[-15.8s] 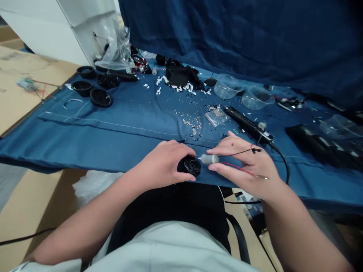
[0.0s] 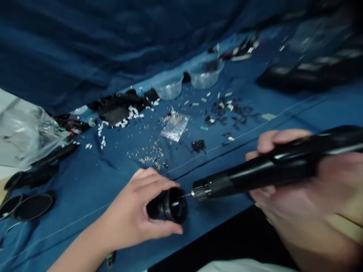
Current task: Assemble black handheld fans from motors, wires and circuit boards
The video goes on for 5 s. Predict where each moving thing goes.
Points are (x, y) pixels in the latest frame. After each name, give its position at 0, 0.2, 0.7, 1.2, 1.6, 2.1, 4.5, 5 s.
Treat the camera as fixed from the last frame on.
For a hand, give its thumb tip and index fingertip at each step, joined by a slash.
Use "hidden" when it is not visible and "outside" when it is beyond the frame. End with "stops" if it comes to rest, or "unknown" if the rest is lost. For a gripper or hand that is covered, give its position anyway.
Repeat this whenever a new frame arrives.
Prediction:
small silver motor with red and black wires: hidden hidden (158, 199) (148, 200) (136, 198) (150, 173) hidden (148, 213)
round black fan housing: (168, 206) (165, 201) (152, 187) (150, 188) (134, 192) (151, 181) hidden (144, 217)
black corded electric screwdriver: (278, 166) (287, 139) (315, 106) (295, 120) stops
left hand: (186, 237)/(182, 189) (179, 217)/(175, 188) (166, 189)/(161, 184) (151, 176)/(143, 196) (138, 173)/(145, 193) (110, 215)/(152, 206) unknown
right hand: outside/(286, 140) outside/(304, 129) outside/(348, 100) (240, 180)/(234, 155) (140, 204)/(123, 208) (150, 180)/(148, 170) (145, 216)/(152, 210) (207, 119)/(208, 116)

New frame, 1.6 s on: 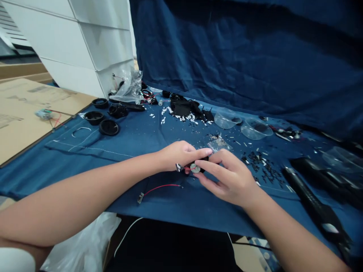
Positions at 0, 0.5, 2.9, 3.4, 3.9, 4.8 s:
small silver motor with red and black wires: (195, 168) (206, 161) hidden (180, 185) stops
round black fan housing: (197, 163) (205, 166) hidden (176, 185) stops
tiny black sleeve: hidden hidden hidden hidden (249, 162) (188, 174)
left hand: (218, 154)/(193, 170) (200, 163)/(204, 180) unknown
right hand: (199, 172)/(197, 167) (206, 164)/(210, 158) (190, 183)/(188, 185) (246, 157)/(248, 156) (254, 164)/(253, 163) (192, 177)/(190, 176)

